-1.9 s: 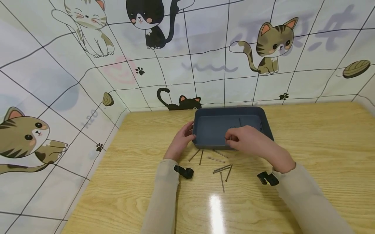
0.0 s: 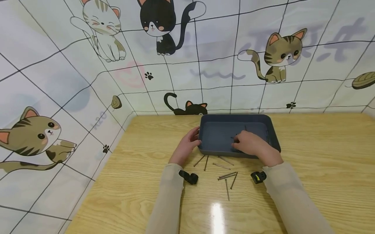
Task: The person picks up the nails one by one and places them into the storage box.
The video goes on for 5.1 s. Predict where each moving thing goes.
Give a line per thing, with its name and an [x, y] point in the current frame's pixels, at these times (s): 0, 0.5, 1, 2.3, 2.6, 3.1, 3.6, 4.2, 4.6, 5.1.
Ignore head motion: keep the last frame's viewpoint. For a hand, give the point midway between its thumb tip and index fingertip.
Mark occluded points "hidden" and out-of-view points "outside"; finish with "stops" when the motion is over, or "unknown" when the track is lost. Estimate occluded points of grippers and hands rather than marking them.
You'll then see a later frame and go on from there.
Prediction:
long steel nail: [227, 175] [227, 175] [227, 175] [227, 175] [227, 175] [227, 175] [224, 174] [223, 170] [225, 159] [228, 147]
right hand: [236, 147] [237, 146] [238, 142] [228, 164] [230, 168] [234, 172] [233, 172] [231, 171] [234, 166] [232, 151]

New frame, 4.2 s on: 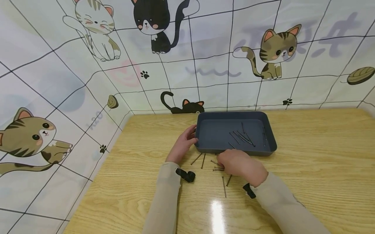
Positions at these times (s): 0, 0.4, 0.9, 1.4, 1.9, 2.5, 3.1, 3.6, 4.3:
long steel nail: [220, 168] [221, 157] [224, 145] [229, 137] [232, 139] [229, 140] [229, 142] stops
right hand: [228, 169] [230, 163] [229, 149] [233, 136] [235, 137] [235, 145] [235, 146] [234, 142] [220, 153]

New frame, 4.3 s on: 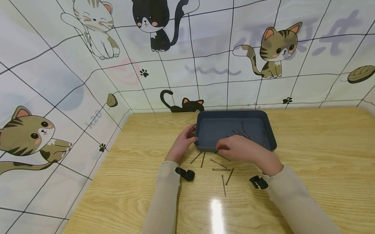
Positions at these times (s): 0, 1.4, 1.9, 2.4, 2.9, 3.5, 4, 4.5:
thin steel nail: [223, 157] hidden hidden hidden [215, 157] hidden hidden [224, 132]
right hand: [220, 152] [222, 166] [222, 167] [219, 163] [219, 162] [218, 150] [218, 143] [224, 136]

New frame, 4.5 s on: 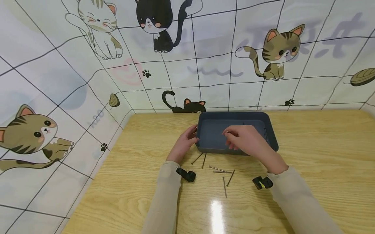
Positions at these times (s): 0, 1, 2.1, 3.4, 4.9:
right hand: [226, 137] [234, 137] [240, 138] [222, 145] [221, 168]

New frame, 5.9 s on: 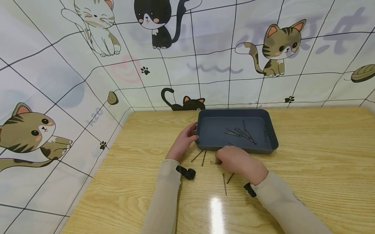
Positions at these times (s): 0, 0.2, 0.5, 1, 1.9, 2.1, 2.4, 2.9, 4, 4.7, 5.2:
long steel nail: [217, 163] [217, 163] [218, 161] [215, 157] [215, 148] [215, 139] [222, 131] [228, 134] [228, 139] stops
right hand: [222, 165] [222, 164] [221, 164] [215, 160] [218, 147] [222, 139] [228, 136] [231, 141] [233, 142] [222, 141] [221, 156]

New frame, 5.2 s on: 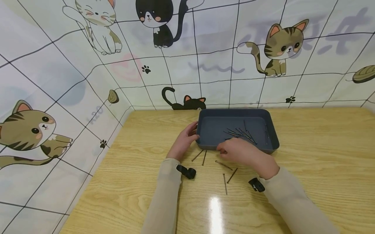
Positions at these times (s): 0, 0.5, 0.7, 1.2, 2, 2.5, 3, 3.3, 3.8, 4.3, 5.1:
shiny steel nail: [224, 165] [224, 165] [218, 162] [214, 162] [219, 160] [218, 145] [225, 134] [226, 130] [227, 134] stops
right hand: [221, 156] [219, 162] [218, 164] [217, 166] [217, 156] [217, 142] [224, 132] [229, 129] [232, 133] [230, 140] [231, 142]

